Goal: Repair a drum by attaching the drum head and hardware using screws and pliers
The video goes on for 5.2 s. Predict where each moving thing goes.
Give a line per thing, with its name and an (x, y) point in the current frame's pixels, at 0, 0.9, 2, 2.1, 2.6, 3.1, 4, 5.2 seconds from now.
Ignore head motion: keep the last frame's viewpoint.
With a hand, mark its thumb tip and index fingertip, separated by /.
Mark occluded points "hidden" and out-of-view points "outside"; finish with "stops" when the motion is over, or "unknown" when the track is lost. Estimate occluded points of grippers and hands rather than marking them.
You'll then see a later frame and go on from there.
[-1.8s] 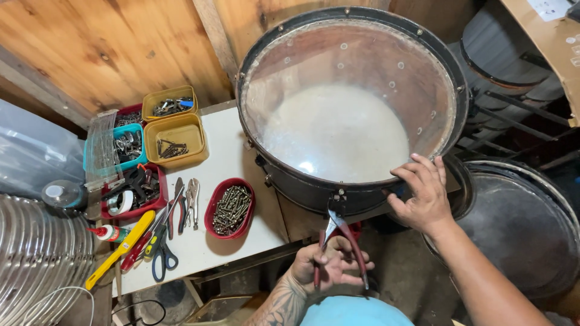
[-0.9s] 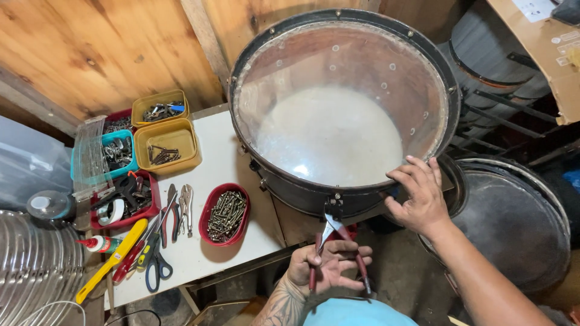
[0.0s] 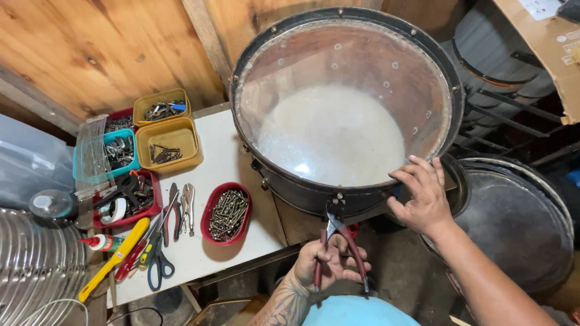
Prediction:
left hand: (330, 259)/(343, 251) (319, 249)/(350, 247) (321, 269)/(368, 259) (321, 269)/(367, 260) (324, 268)/(364, 259) (322, 263)/(363, 257) (318, 261)/(357, 258) (317, 272)/(354, 255)
right hand: (391, 195)/(393, 177) (326, 213)/(319, 230) (326, 225)/(321, 231) (328, 226)/(320, 233) (332, 229)/(323, 240) (331, 224)/(320, 235) (321, 229)/(320, 229) (345, 216)/(369, 217)

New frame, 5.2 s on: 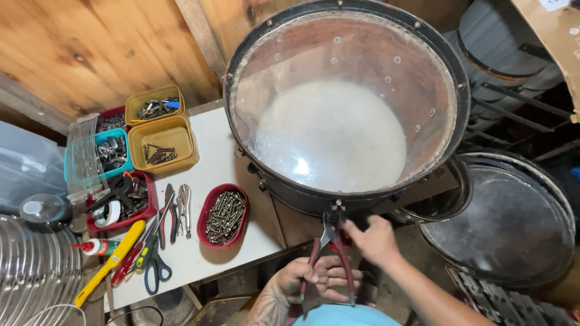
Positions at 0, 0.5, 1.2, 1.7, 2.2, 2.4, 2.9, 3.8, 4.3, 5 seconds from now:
red-handled cutting pliers: (329, 250) (269, 241) (264, 220) (270, 231) stops
left hand: (315, 283)/(353, 264) (277, 257)/(271, 255) (272, 242)/(259, 228) (344, 210)/(332, 208) (348, 204)/(333, 201) (345, 206)/(334, 203) (345, 206)/(332, 202) (316, 219)/(310, 210) (310, 210)/(313, 201) (302, 225)/(300, 217)
right hand: (344, 221)/(369, 220) (329, 214)/(358, 231) (335, 210)/(355, 230) (344, 216)/(347, 215) (340, 216)/(343, 220) (337, 216)/(342, 219) (339, 215)/(343, 216) (335, 214)/(338, 213) (331, 215)/(344, 210) (337, 215)/(342, 211)

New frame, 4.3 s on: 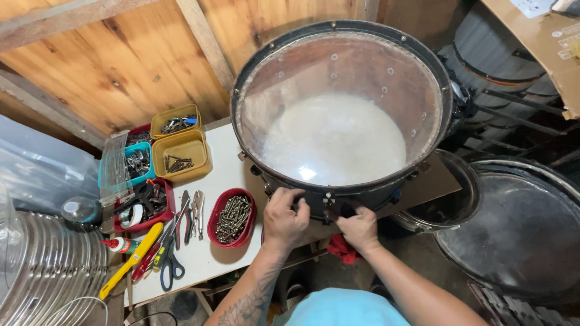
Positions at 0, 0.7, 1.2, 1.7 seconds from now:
left hand: (302, 201)/(304, 193) (296, 216)/(294, 210) (304, 216)/(302, 210) (310, 215)/(307, 210)

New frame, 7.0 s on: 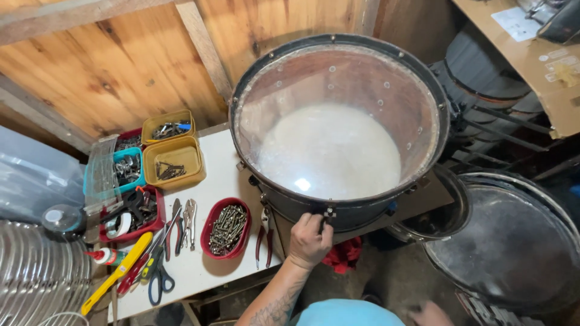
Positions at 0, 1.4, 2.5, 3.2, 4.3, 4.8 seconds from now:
left hand: (323, 225)/(322, 223) (239, 250)/(237, 240) (300, 200)/(303, 193) (300, 199)/(303, 194) (248, 183)/(247, 177) (235, 254)/(239, 236)

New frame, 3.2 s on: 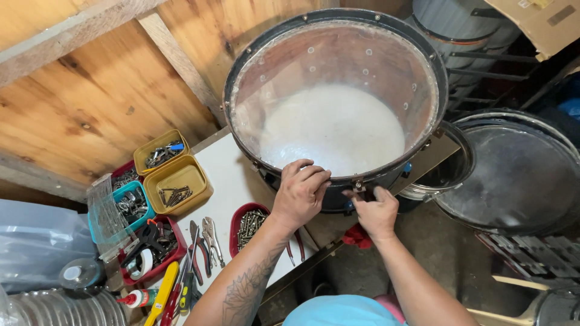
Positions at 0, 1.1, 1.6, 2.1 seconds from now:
left hand: (329, 181)/(331, 174) (274, 178)/(271, 173) (271, 255)/(269, 237) (268, 242)/(257, 227)

